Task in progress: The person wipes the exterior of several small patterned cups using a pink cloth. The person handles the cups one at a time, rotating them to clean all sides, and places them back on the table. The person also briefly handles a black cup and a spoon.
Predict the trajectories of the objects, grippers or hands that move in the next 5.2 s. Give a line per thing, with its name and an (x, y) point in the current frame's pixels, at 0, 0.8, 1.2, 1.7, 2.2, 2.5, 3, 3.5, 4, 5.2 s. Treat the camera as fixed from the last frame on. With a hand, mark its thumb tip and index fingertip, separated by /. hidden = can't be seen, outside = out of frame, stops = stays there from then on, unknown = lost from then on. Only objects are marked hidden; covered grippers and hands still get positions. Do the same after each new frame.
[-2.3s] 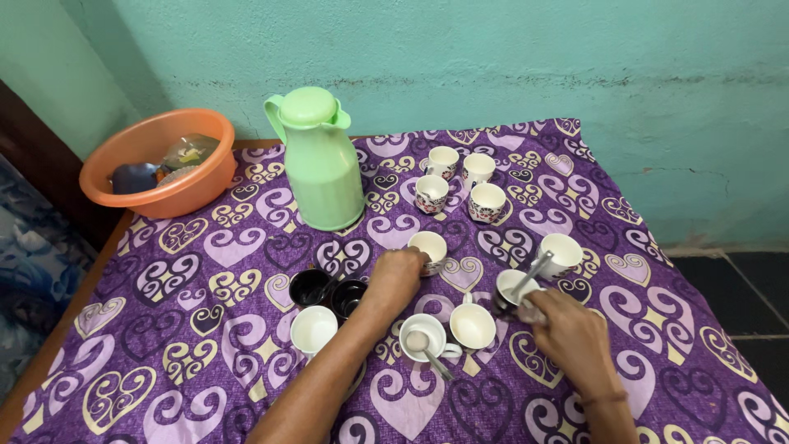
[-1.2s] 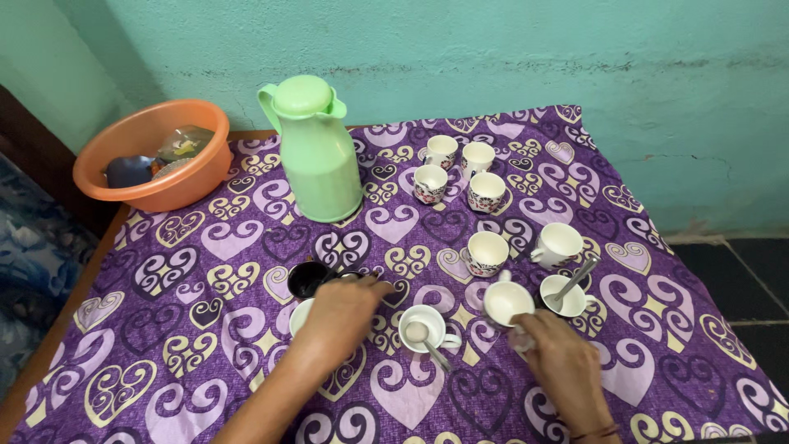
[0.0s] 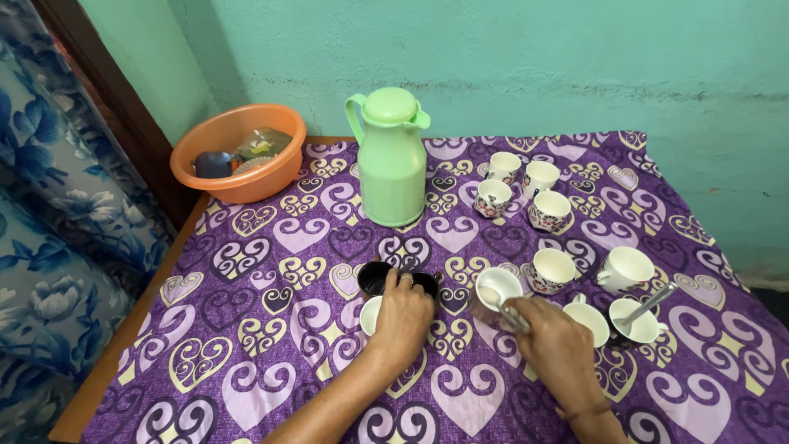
pink cloth: (513, 319) (488, 326) (406, 349) (520, 354) (598, 332) (649, 279) (556, 211) (547, 224) (544, 180) (559, 191)
white mug: (497, 291) (479, 265) stops
white mug: (372, 317) (372, 317) (388, 319) (500, 320) stops
black cup: (375, 277) (378, 277) (375, 277) (452, 314) stops
black and brown cup: (423, 287) (437, 265) stops
small floral cup: (493, 197) (493, 197) (493, 197) (493, 197) (493, 197) (493, 197) (490, 191) (468, 202) (464, 213) (482, 203)
floral patterned teacup: (550, 211) (550, 211) (550, 211) (550, 211) (550, 211) (550, 211) (544, 203) (530, 217) (544, 224) (544, 224)
small steel spoon: (497, 302) (479, 272) stops
dark spoon: hidden (401, 269) (398, 266) (441, 293) (438, 301) stops
left hand: (421, 305)/(419, 302) (362, 268)/(374, 258) (360, 294)/(368, 289) (425, 326)/(434, 322) (447, 296)/(448, 282) (463, 228)/(465, 228) (475, 192)/(470, 193) (452, 200)/(453, 199) (494, 168)/(489, 165) (471, 207)/(474, 210)
right hand: (517, 324)/(511, 305) (485, 328)/(490, 311) (410, 351)/(405, 338) (519, 355)/(513, 335) (581, 337)/(592, 305) (640, 284)/(646, 263) (559, 215)/(557, 212) (549, 235)/(535, 217) (549, 181)/(544, 175) (562, 195)/(549, 184)

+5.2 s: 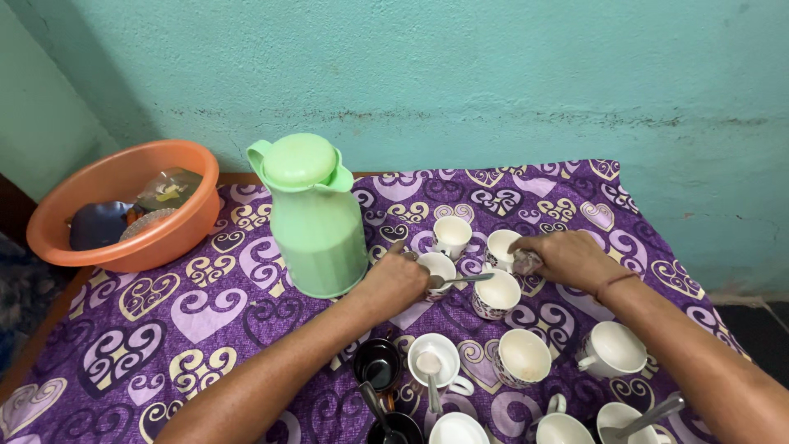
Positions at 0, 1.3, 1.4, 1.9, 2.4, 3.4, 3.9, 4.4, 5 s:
pink cloth: (526, 261) (536, 245) (543, 248) (578, 246) (712, 368) outside outside (424, 417) (398, 398)
black cup: (394, 432) (394, 432) (394, 432) (394, 432) (394, 432) (394, 432) (394, 432) (394, 432) (348, 400)
small floral cup: (435, 274) (443, 290) stops
small steel spoon: (432, 380) (432, 380) (432, 380) (432, 380) (432, 380) (432, 380) (432, 380) (406, 374) (376, 366)
thin metal teaspoon: (461, 280) (487, 286) (446, 287) (503, 240) (484, 245) stops
left hand: (419, 286)/(423, 289) (490, 306)/(494, 282) (497, 274)/(487, 256) (516, 227)/(507, 213) (498, 336)/(499, 321) (408, 364)/(409, 341) outside/(363, 414) (373, 442)/(391, 423) (337, 386)/(343, 382)
right hand: (530, 266)/(514, 251) (531, 256)/(517, 234) (544, 262)/(526, 238) (579, 255)/(566, 233) (713, 381)/(686, 335) outside outside/(472, 416) (427, 424)/(418, 387) (404, 399)/(391, 367)

